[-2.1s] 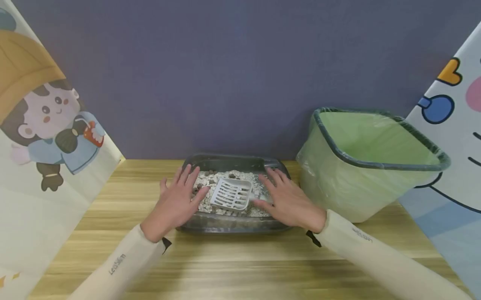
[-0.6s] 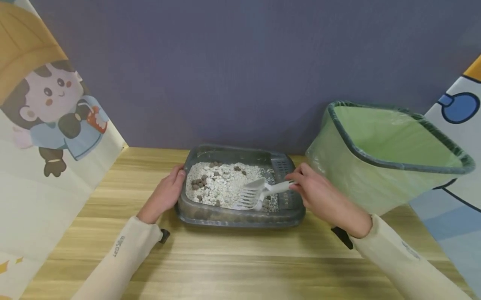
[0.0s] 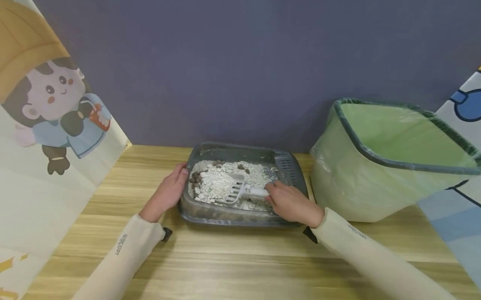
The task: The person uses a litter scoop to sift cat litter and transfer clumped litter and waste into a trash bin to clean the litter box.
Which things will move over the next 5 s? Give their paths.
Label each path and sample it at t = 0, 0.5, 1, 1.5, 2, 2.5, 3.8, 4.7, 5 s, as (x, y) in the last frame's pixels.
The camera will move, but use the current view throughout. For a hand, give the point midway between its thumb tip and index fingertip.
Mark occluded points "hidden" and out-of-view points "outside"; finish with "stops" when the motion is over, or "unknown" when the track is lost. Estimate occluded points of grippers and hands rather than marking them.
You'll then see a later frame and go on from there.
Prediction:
white slotted litter scoop: (237, 190) (231, 186) (224, 183) (240, 163) (242, 161) (247, 155) (241, 169) (239, 169) (248, 162)
right hand: (269, 199) (258, 190) (253, 194) (271, 185) (274, 183) (279, 181) (276, 181) (276, 182) (293, 176)

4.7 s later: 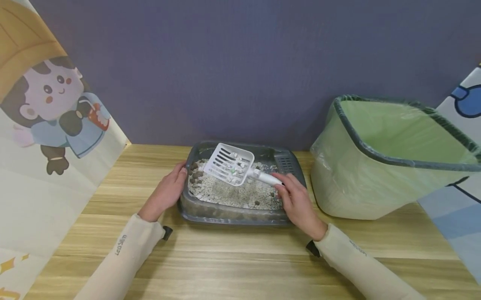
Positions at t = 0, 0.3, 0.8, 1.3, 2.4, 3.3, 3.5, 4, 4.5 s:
white slotted litter scoop: (238, 167) (247, 160) (306, 117) (408, 94) (411, 82) (265, 188) (258, 191) (234, 197) (228, 192)
right hand: (276, 180) (293, 174) (373, 134) outside outside (291, 176) (285, 177) (263, 204) (257, 195)

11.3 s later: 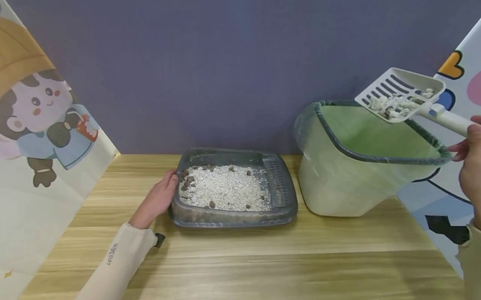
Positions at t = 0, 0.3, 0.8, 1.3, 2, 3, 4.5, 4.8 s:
white slotted litter scoop: hidden (403, 117) (395, 99) (254, 171) (227, 197) (216, 181) (226, 168) (228, 170)

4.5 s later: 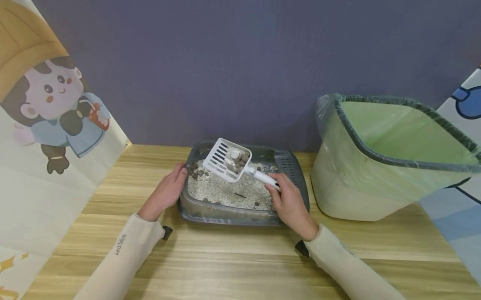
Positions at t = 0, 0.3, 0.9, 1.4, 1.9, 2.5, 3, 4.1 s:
white slotted litter scoop: (236, 164) (238, 166) (235, 169) (257, 145) (347, 104) (432, 116) (442, 97) (238, 177)
right hand: (268, 181) (269, 181) (268, 182) (300, 162) (415, 131) outside outside (261, 175)

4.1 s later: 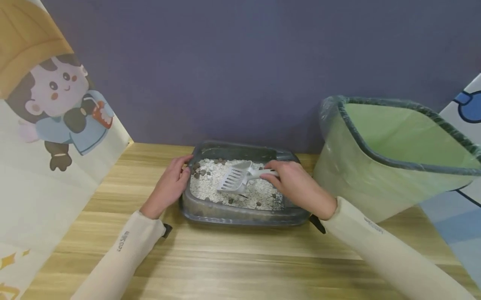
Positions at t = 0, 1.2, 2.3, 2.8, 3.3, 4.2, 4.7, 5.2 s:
white slotted litter scoop: (241, 177) (219, 172) (242, 152) (249, 150) (246, 158) (245, 172) (256, 155) (318, 111)
right hand: (264, 175) (245, 170) (276, 170) (283, 178) (284, 180) (285, 185) (302, 174) (377, 143)

